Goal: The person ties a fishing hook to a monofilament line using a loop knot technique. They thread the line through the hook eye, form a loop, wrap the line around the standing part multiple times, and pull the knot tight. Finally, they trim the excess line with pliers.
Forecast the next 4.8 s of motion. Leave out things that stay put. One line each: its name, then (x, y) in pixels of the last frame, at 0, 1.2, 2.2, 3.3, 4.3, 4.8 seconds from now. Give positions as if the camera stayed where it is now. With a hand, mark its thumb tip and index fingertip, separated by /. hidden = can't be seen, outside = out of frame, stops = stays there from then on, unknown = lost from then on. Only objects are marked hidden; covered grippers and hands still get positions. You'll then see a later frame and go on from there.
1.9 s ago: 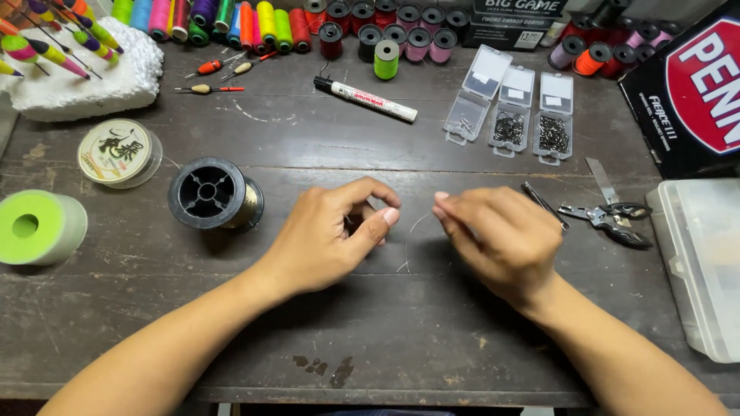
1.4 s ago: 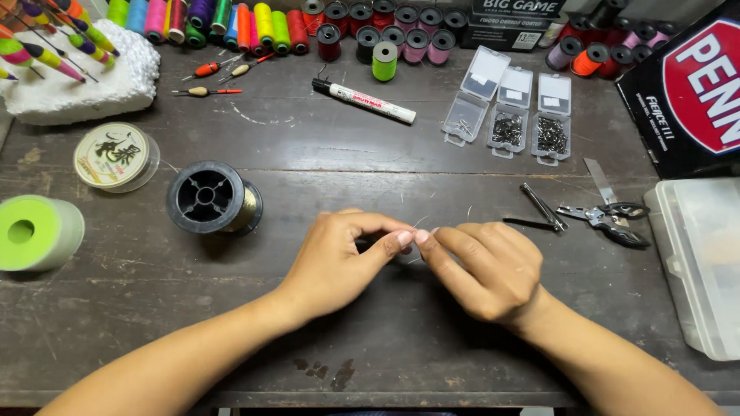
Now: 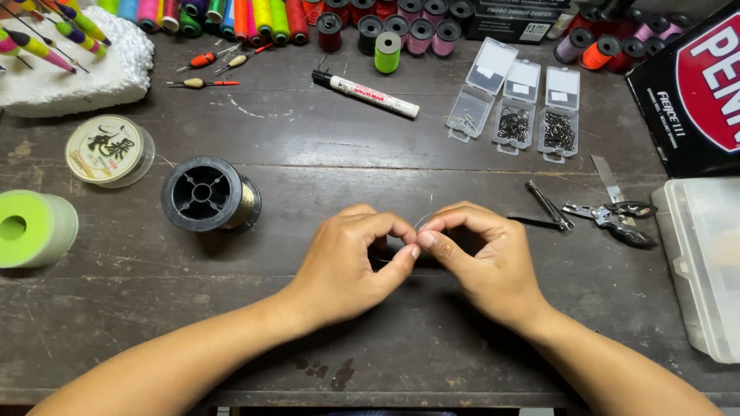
metal nail clipper: (547, 210) (537, 205) (455, 207) (451, 220) (495, 192) (538, 224)
clear monofilament fishing line: (419, 231) (413, 223) (415, 223) (416, 227) (417, 223) (392, 211)
left hand: (415, 252)/(410, 249) (398, 222)/(400, 227) (405, 233)/(404, 233) (408, 237)/(406, 238) (404, 234)/(403, 238) (383, 212)/(383, 217)
right hand: (421, 235)/(423, 233) (512, 238)/(518, 193) (473, 239)/(492, 182) (465, 255)/(483, 199) (507, 211)/(528, 164) (537, 252)/(527, 203)

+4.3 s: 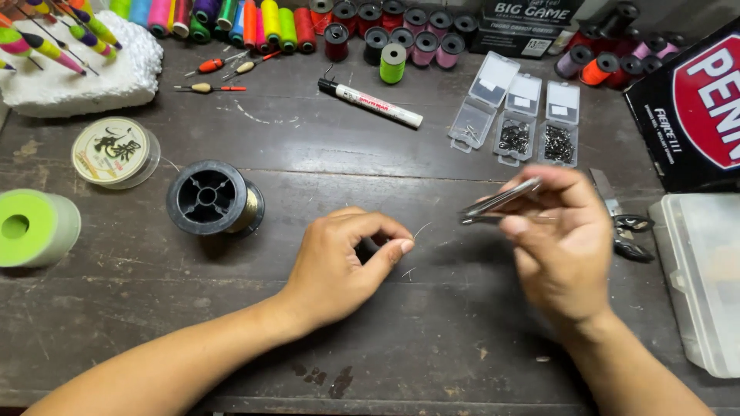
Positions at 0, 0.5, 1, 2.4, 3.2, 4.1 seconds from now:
metal nail clipper: (497, 203) (537, 235) stops
clear monofilament fishing line: (420, 231) (394, 219) (411, 228) (399, 233) (395, 233) (424, 229)
small dark fishing hook: hidden hidden hidden hidden (582, 135) (434, 232)
left hand: (406, 242)/(406, 246) (386, 220)/(386, 225) (399, 234)/(401, 226) (390, 225)/(390, 231) (386, 225)/(388, 230) (410, 235)/(422, 217)
right hand: (508, 222)/(529, 176) (536, 262)/(527, 214) (417, 244)/(415, 232) (569, 146)/(568, 147) (589, 128)/(585, 129) (441, 236)/(435, 237)

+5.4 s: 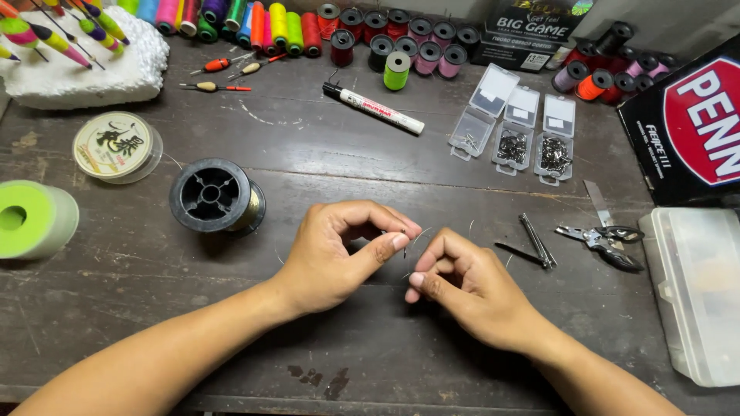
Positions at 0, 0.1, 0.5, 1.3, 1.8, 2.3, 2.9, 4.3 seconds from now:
clear monofilament fishing line: (419, 237) (417, 242) (413, 235) (416, 221) (436, 212) (437, 212) (440, 215) (440, 208)
small dark fishing hook: (405, 253) (408, 258) (420, 285) (406, 203) (434, 198) (438, 207) (440, 212) (437, 214)
left hand: (404, 241)/(407, 239) (407, 245)/(411, 247) (424, 271)/(418, 278) (402, 209)/(404, 209) (429, 204)/(433, 202) (432, 210)/(434, 206) (434, 213)/(435, 211) (428, 204)/(439, 197)
right hand: (413, 278)/(426, 277) (421, 270)/(418, 267) (420, 245)/(417, 250) (449, 214)/(444, 219) (450, 216)/(464, 207) (447, 219)/(466, 213) (450, 218)/(467, 215) (447, 219)/(445, 217)

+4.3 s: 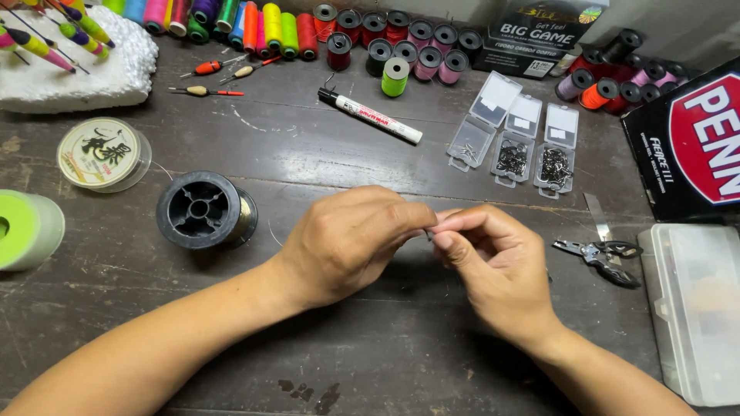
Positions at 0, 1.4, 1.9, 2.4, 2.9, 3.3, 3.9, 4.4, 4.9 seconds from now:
clear monofilament fishing line: (432, 228) (443, 211) (481, 210) (471, 211) (436, 251) (422, 248) (422, 242) stops
small dark fishing hook: (429, 235) (427, 216) (421, 251) (418, 247) (425, 251) (422, 246) stops
left hand: (418, 227)/(431, 220) (420, 229)/(418, 224) (410, 260)/(402, 270) (413, 255)/(403, 271) (423, 257)/(411, 270) (421, 254)/(411, 266) (398, 264)/(413, 252) (415, 251)/(416, 255) (407, 242)/(403, 252)
right hand: (440, 237)/(437, 234) (468, 213)/(470, 215) (611, 137)/(603, 148) (623, 99)/(618, 112) (444, 252)/(428, 212) (425, 245)/(424, 242) (435, 237)/(435, 235) stops

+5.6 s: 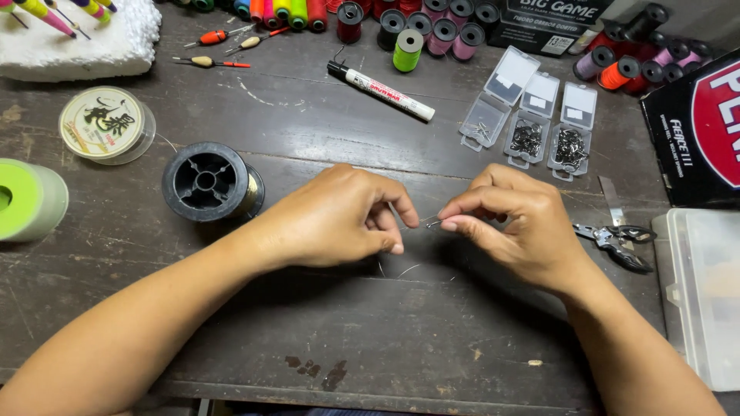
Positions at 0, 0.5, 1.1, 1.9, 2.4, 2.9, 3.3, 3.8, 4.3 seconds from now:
clear monofilament fishing line: (425, 221) (430, 217) (432, 218) (435, 232) (487, 192) (438, 204) (431, 225) (462, 204) (443, 217)
left hand: (392, 245)/(412, 232) (381, 255)/(403, 237) (419, 216)/(423, 225) (435, 238)/(433, 242) (418, 223)/(416, 238) stops
right hand: (443, 223)/(443, 215) (450, 214)/(449, 210) (445, 225)/(444, 218) (442, 226)/(441, 225) (549, 156)/(561, 154) (654, 124)/(658, 128) (459, 227)/(444, 195) (498, 177)/(502, 175) (608, 140)/(613, 111)

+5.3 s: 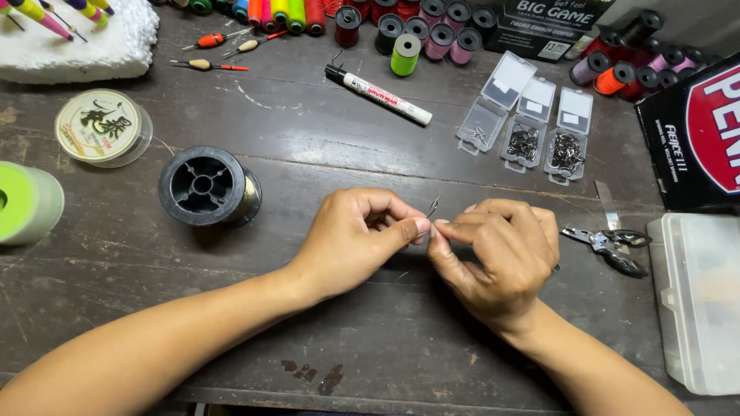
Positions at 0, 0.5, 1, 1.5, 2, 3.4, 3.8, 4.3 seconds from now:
small dark fishing hook: (432, 208) (432, 200) (436, 215) (434, 222) (438, 218) (430, 235) (440, 227) (437, 209)
left hand: (425, 224)/(426, 230) (423, 215)/(425, 222) (423, 227)/(423, 233) (420, 236)/(419, 236) (420, 233)/(423, 240) (432, 246)/(424, 238) (431, 233)/(428, 241) (421, 212)/(418, 220)
right hand: (434, 220)/(447, 234) (430, 221)/(437, 225) (458, 220)/(459, 209) (437, 231)/(439, 225) (447, 223)/(447, 218) (444, 233)/(446, 227) (447, 227)/(451, 224) (463, 235)/(467, 236)

